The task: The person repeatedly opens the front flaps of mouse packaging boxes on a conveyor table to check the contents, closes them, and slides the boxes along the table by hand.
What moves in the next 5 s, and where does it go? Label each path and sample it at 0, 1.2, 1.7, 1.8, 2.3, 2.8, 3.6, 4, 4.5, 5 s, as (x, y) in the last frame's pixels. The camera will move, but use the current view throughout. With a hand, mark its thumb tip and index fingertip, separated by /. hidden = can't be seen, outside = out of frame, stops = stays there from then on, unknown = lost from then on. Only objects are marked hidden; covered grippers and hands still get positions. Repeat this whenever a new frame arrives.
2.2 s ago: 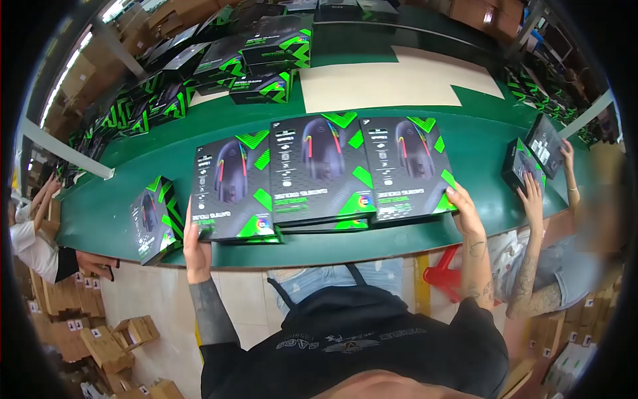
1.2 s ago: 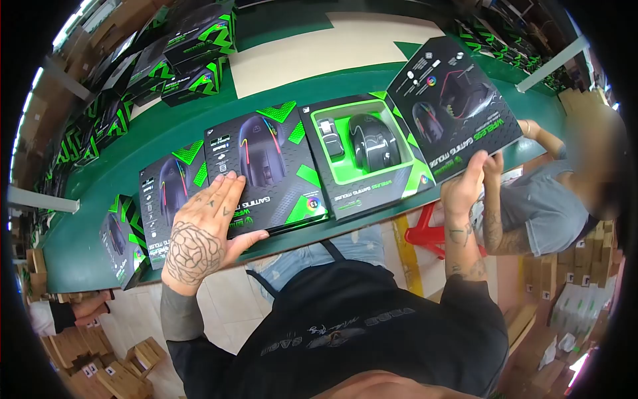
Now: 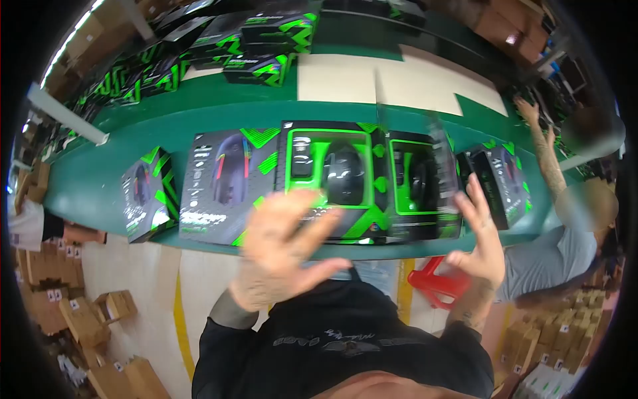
black and green mouse box: (229, 186) (235, 168) (236, 133) (260, 63) (351, 22) stops
black and green mouse box: (332, 182) (301, 187) (353, 140) (379, 76) (376, 65) stops
black and green mouse box: (421, 187) (424, 181) (454, 158) (471, 106) (430, 80) stops
black and green mouse box: hidden (252, 195) (252, 195) (252, 195) (252, 195) (252, 195) (252, 195) (241, 190) (245, 183) (247, 181)
black and green mouse box: hidden hidden (338, 232) (338, 232) (339, 193) (337, 189) (332, 183) stops
black and green mouse box: hidden hidden (418, 227) (418, 227) (415, 189) (414, 186) (406, 181) stops
left hand: (336, 253)/(330, 195) (187, 201)/(157, 170) (217, 157)/(206, 118) (231, 75)/(215, 53) (318, 249)/(326, 185) (325, 234)/(311, 178) (290, 261)/(291, 201) (233, 233)/(195, 184) (312, 227)/(302, 170) (224, 193)/(214, 177)
right hand: (451, 252)/(464, 197) (470, 196)/(465, 175) (491, 188)/(497, 162) (514, 143)/(516, 128) (412, 237)/(430, 200) (430, 221)/(445, 195) (413, 251)/(425, 199) (403, 228)/(419, 179) (406, 223)/(421, 179) (435, 205)/(441, 184)

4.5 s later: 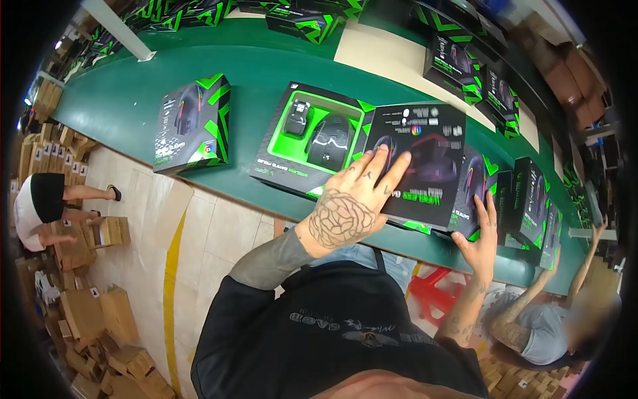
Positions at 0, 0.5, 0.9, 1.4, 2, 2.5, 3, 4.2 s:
black and green mouse box: (314, 142) (304, 139) (331, 22) (381, 25) stops
black and green mouse box: (404, 214) (397, 171) (452, 85) (451, 50) stops
black and green mouse box: (475, 196) (462, 193) (525, 142) (502, 84) stops
black and green mouse box: (191, 124) (191, 124) (191, 124) (202, 121) (377, 170) (383, 167) (381, 182) (273, 141)
left hand: (381, 211)/(402, 151) (290, 145)/(278, 124) (312, 16)/(311, 0) (201, 133)/(166, 118) (351, 225)/(338, 164) (344, 207)/(335, 160) (322, 192)/(325, 171) (236, 164)/(218, 143)
right hand: (456, 232)/(481, 197) (480, 224)/(488, 206) (551, 192)/(562, 184) (464, 229)/(477, 217) (374, 232)/(423, 172) (459, 201)/(435, 183) (460, 215)/(430, 203) (363, 256)/(372, 203)

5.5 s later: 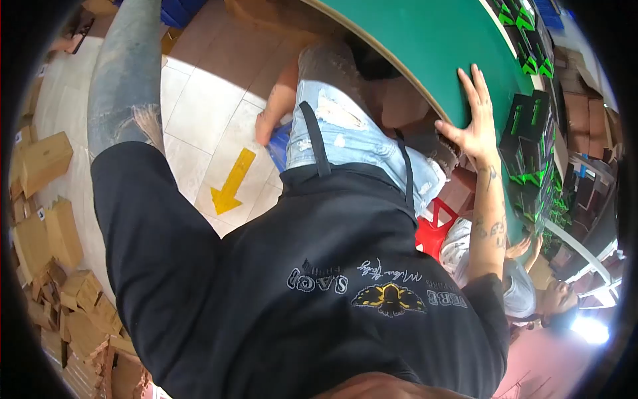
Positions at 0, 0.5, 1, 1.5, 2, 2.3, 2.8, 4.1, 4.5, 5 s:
black and green mouse box: (530, 135) (530, 135) (530, 135) (530, 135) (530, 135) (552, 138) (537, 122) (545, 93) stops
black and green mouse box: hidden (542, 185) (542, 185) (542, 185) (542, 185) (551, 189) (538, 175) (555, 166) stops
black and green mouse box: hidden (543, 207) (543, 207) (543, 207) (543, 207) (546, 207) (542, 202) (580, 223) (580, 223) (595, 238)
black and green mouse box: hidden (545, 216) (545, 216) (547, 210) (525, 197) (537, 206) (535, 205) (532, 197) (541, 197) (542, 203)

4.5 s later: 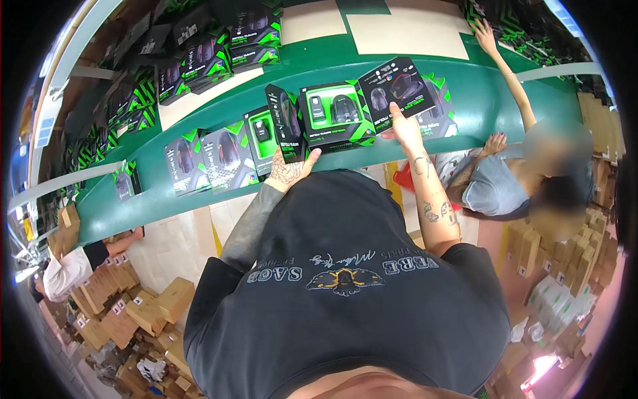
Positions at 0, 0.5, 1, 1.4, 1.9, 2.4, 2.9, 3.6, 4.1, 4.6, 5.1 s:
black and green mouse box: (185, 163) (185, 163) (185, 163) (185, 163) (180, 163) (168, 171) (189, 162) (191, 163) (156, 131) (114, 114) (114, 114)
black and green mouse box: (227, 157) (227, 157) (227, 157) (221, 151) (223, 151) (211, 157) (238, 150) (241, 151) (209, 110) (147, 91) (147, 91)
black and green mouse box: (274, 135) (260, 136) (234, 151) (198, 172) (198, 172) (241, 151) (274, 137) (284, 136) (253, 81) (179, 64) (179, 64)
black and green mouse box: (336, 114) (339, 117) (333, 119) (333, 119) (333, 119) (333, 119) (335, 119) (339, 120) (312, 56) (265, 22) (265, 22)
black and green mouse box: (244, 167) (244, 167) (244, 167) (244, 167) (244, 167) (244, 167) (244, 167) (244, 167) (244, 167) (244, 167) (212, 159)
left hand: (319, 153)/(309, 141) (320, 144)/(290, 103) (237, 192)/(225, 155) (210, 188)/(188, 166) (182, 183)/(171, 171) (186, 169)/(182, 154) (180, 170)/(178, 166) (182, 168)/(184, 166) (147, 140)/(144, 135) (175, 106)/(159, 96) (218, 188)/(198, 161)
right hand: (392, 102)/(388, 108) (375, 165)/(395, 165) (292, 179)/(285, 147) (245, 171)/(231, 149) (252, 137)/(261, 134) (231, 155)/(239, 146) (357, 124)/(381, 116) (355, 119)/(380, 116) (330, 57)/(337, 55) (280, 56)/(289, 39) (255, 179)/(247, 143)

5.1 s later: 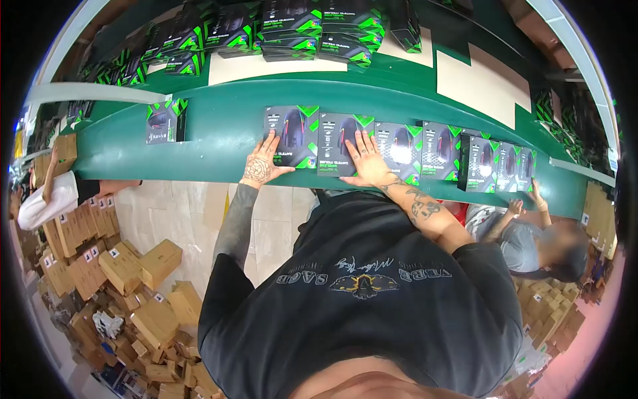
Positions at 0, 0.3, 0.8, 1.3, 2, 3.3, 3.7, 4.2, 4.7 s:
black and green mouse box: (291, 137) (285, 133) (281, 129) (273, 131) (260, 131) (260, 131) (261, 129) (216, 76) hidden
black and green mouse box: (345, 145) (342, 136) (341, 133) (331, 131) (333, 129) (325, 127) (316, 126) (285, 61) hidden
black and green mouse box: (398, 152) (398, 152) (398, 152) (398, 152) (374, 149) (375, 138) (371, 134) (366, 61) hidden
black and green mouse box: (441, 151) (441, 151) (441, 151) (441, 151) (426, 153) (426, 150) (421, 144) (431, 67) hidden
left hand: (291, 172)/(279, 134) (303, 168)/(276, 134) (315, 146)/(300, 128) (265, 157)/(234, 155) (370, 185)/(375, 149) (329, 155)/(303, 139) (255, 132)/(245, 126) (195, 86)/(194, 76) (203, 43)/(186, 36)
right hand: (343, 178)/(348, 139) (374, 169)/(378, 165) (388, 148)/(388, 148) (370, 182)/(366, 156) (411, 184)/(414, 163) (424, 177)/(441, 152) (426, 143)/(435, 134) (447, 82)/(455, 73) (409, 42)/(420, 29)

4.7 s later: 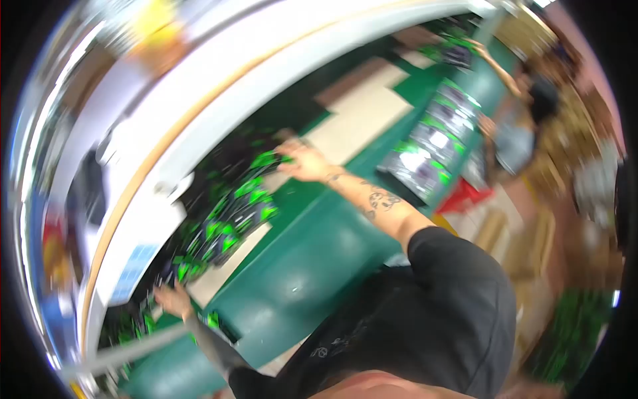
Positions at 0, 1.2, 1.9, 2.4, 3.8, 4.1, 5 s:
black and green mouse box: (414, 172) (439, 146) (455, 135) stops
black and green mouse box: (437, 143) (449, 133) (464, 110) stops
black and green mouse box: (451, 118) (452, 121) (457, 109) (457, 109) (472, 86) (465, 93) (467, 92)
black and green mouse box: (459, 98) (461, 100) (447, 117) (447, 106) (458, 93) (458, 88) (470, 77)
left hand: (177, 280)/(161, 283) (419, 181)/(408, 191) (436, 131)/(420, 130) (565, 55)/(563, 54) (489, 96)/(475, 83) (483, 93)/(465, 84) (479, 135)/(462, 117)
right hand: (283, 169)/(279, 149) (460, 96)/(458, 104) (456, 112)/(450, 114) (457, 99)/(448, 103) (475, 82)/(476, 91) (471, 71)/(472, 80) (490, 115)/(476, 101)

